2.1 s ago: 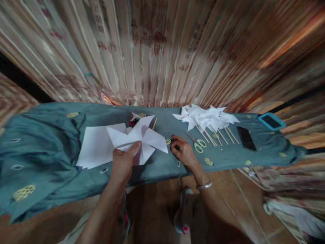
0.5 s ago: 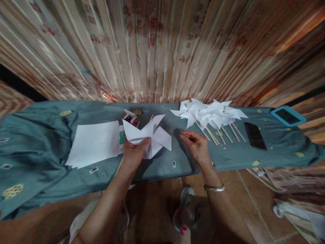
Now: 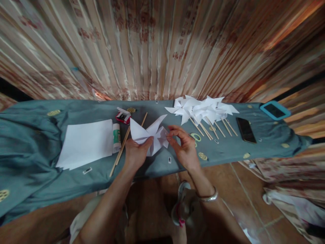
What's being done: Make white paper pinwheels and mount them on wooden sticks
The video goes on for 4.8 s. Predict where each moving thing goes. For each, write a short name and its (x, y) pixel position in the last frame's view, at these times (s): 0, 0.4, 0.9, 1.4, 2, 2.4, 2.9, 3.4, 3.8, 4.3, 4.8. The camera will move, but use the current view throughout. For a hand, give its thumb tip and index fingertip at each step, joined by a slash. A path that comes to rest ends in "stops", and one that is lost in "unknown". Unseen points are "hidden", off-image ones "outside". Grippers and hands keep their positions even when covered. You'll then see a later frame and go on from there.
white paper pinwheel: (153, 136) (157, 140) (156, 141) (156, 141) (156, 142) (156, 143) (156, 144) (157, 145) (159, 147) (161, 148) (162, 149)
small metal pin: (166, 136) (160, 142) (160, 143) (160, 143) (161, 144) (159, 145) (160, 145) (160, 146) (161, 147) (164, 150) (164, 152)
left hand: (152, 138)/(150, 137) (159, 141)/(157, 138) (159, 143)/(157, 139) (159, 143)/(158, 138) (158, 144)/(159, 143) (158, 145)/(157, 142) (159, 147)/(158, 143) (160, 148)/(158, 143) (162, 149)/(159, 145) (162, 151)/(161, 147) (163, 152)/(161, 147)
right hand: (169, 137)/(167, 138) (161, 143)/(161, 143) (160, 143)/(161, 143) (160, 144)/(162, 144) (161, 145)/(163, 144) (160, 145)/(161, 147) unknown

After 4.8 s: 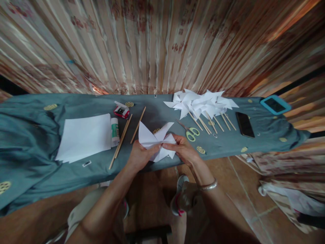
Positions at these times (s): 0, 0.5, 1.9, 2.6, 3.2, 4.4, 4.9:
small metal pin: (162, 144) (161, 143) (157, 141) (157, 141) (157, 140) (156, 143) (162, 141)
left hand: (161, 145)/(159, 141) (160, 144)/(158, 143) (157, 141)/(154, 139) (156, 141)/(154, 140) (156, 140)/(153, 138) (155, 143)/(152, 139) (158, 148)/(156, 141)
right hand: (162, 145)/(162, 142) (161, 145)/(161, 142) (156, 143)/(159, 142) (155, 142)/(158, 142) (156, 140)/(157, 138) (156, 143)/(156, 142) (162, 144)/(164, 141)

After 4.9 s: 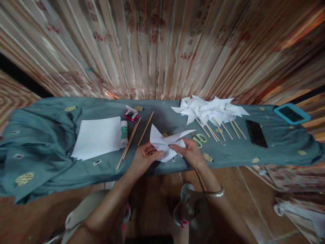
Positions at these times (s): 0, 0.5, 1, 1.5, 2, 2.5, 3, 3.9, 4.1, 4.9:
white paper pinwheel: (167, 145) (172, 146) (174, 146) (174, 150) (176, 150) (187, 167) (184, 169) (177, 171) (176, 170) (177, 175)
wooden stick: (146, 129) (145, 129) (147, 131) (157, 141) (167, 139) (176, 153) (173, 155) (174, 154) (174, 154) (167, 156)
left hand: (165, 153)/(163, 146) (146, 140)/(148, 135) (141, 141)/(148, 135) (157, 140)/(159, 134) (170, 140)/(169, 137) (173, 156)/(174, 158) (170, 158)/(172, 157) (167, 161)/(170, 161) (166, 162)/(168, 162) (161, 159)/(165, 159)
right hand: (168, 149)/(170, 146) (175, 147)/(176, 144) (177, 148)/(176, 146) (177, 151)/(175, 149) (180, 150)/(178, 150) (200, 170)/(189, 155) (195, 166)/(188, 156) (185, 167)/(180, 157) (184, 166)/(178, 158) (184, 174)/(178, 165)

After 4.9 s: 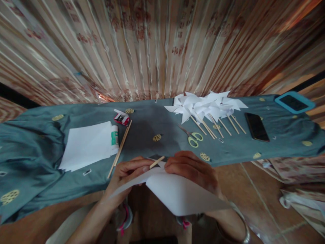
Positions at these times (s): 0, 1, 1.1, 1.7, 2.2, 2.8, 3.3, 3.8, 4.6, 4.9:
white paper pinwheel: (165, 185) (163, 184) (163, 185) (168, 182) (164, 182) (162, 172) (160, 157) (159, 158) (155, 160) (153, 160)
wooden stick: (151, 166) (154, 168) (154, 168) (147, 162) (155, 168) (162, 163) hidden hidden hidden hidden
left hand: (149, 167)/(155, 166) (151, 181)/(158, 168) (149, 182)/(158, 168) (148, 164)/(151, 161) (152, 169)/(158, 166) (155, 171)/(156, 173) (153, 166)/(149, 177) (150, 166)/(147, 178) (150, 170)/(149, 177) (149, 172)/(149, 178)
right hand: (170, 185)/(164, 175) (169, 181)/(164, 173) (169, 181)/(163, 171) (172, 180)/(167, 175) (169, 178)/(164, 172) (172, 170)/(165, 171) (162, 158)/(164, 156) (159, 157)/(161, 150) (156, 160)/(158, 158) (154, 161)/(156, 158)

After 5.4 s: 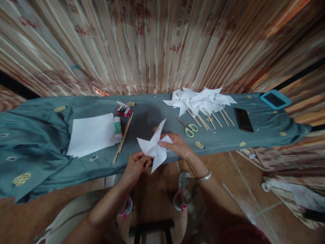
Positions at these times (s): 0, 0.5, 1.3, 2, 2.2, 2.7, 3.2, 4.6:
white paper pinwheel: (156, 146) (158, 146) (152, 148) (150, 148) (150, 149) (149, 150) (151, 149) (153, 133)
wooden stick: hidden (144, 180) (155, 179) (152, 180) (151, 181) (151, 180) (153, 178) (153, 161)
left hand: (152, 155)/(153, 160) (158, 159)/(158, 162) (156, 165)/(157, 165) (155, 163)/(157, 170) (154, 164)/(157, 171) (154, 163)/(157, 173) (156, 162)/(158, 172) (158, 149)/(157, 154)
right hand: (158, 144)/(159, 142) (159, 146)/(161, 145) (153, 148)/(156, 144) (153, 149)/(157, 147) (152, 149)/(157, 147) (153, 148)/(157, 148) (153, 148)/(157, 147) (161, 125)/(160, 125)

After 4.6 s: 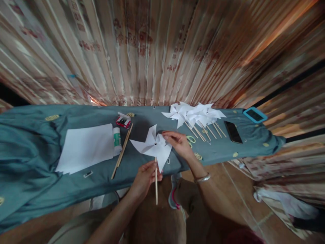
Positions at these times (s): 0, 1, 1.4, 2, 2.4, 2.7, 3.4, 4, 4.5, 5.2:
white paper pinwheel: (155, 144) (155, 142) (157, 141) (160, 137) (159, 135) (159, 136) (158, 139) (160, 136) (156, 141) (157, 140)
small metal pin: (155, 144) (155, 141) (157, 140) (160, 136) hidden hidden hidden hidden (156, 141) (156, 139)
wooden stick: (156, 175) (155, 173) (149, 173) hidden hidden hidden hidden (138, 141) (141, 132) (141, 132)
left hand: (162, 162)/(160, 167) (162, 161)/(161, 168) (158, 159)/(158, 160) (153, 152)/(156, 152) (148, 154)/(155, 148) (148, 156)/(155, 155) (149, 153)/(153, 153) (139, 142)/(141, 138) (142, 141)/(144, 136) (153, 141)/(156, 136)
right hand: (164, 136)/(162, 136) (164, 141)/(164, 133) (171, 134)/(165, 132) (162, 136)/(162, 135) (160, 134)/(161, 133) (159, 135)/(161, 135) (157, 139)/(162, 139) (160, 136)/(162, 135) (157, 142)/(158, 143) (163, 133)/(159, 132)

